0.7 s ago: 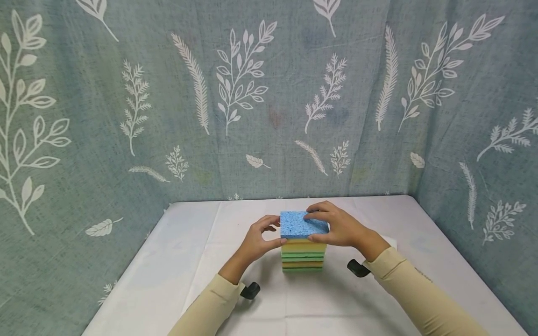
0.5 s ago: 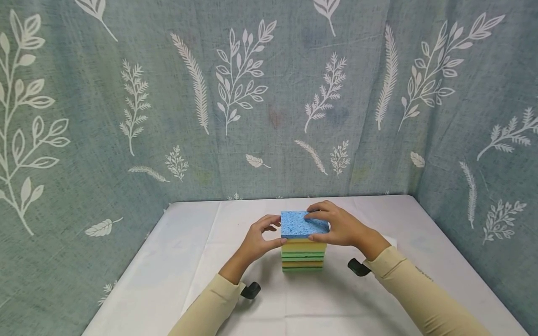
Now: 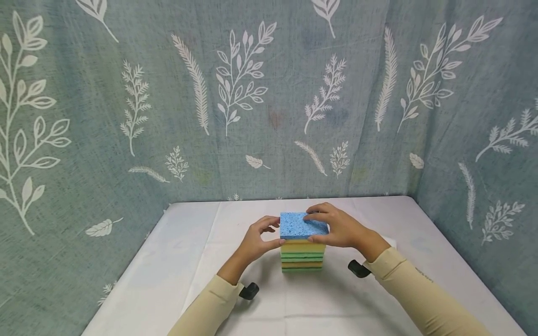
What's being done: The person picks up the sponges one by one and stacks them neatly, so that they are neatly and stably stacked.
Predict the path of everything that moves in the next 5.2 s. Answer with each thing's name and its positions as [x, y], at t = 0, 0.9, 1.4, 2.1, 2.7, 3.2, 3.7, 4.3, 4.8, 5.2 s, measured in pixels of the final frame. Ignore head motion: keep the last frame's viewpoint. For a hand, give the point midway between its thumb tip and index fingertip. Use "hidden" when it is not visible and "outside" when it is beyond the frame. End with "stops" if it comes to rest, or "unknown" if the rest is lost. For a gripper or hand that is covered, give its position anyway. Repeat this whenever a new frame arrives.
white rectangular sponge: [391, 243] [391, 243] [391, 243] [391, 243] [391, 243] [376, 246] [377, 249] [371, 242] [355, 227] [348, 227]
right hand: [296, 229] [308, 227] [325, 232] [347, 239] [360, 241] [364, 243] [366, 242] [359, 236] [348, 224] [341, 218]

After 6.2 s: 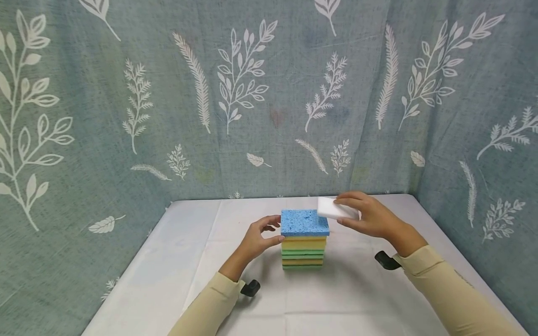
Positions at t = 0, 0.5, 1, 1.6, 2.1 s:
white rectangular sponge: [337, 208] [325, 214] [311, 219] [301, 220] [300, 221]
right hand: [326, 212] [314, 216] [301, 221] [292, 224] [290, 224]

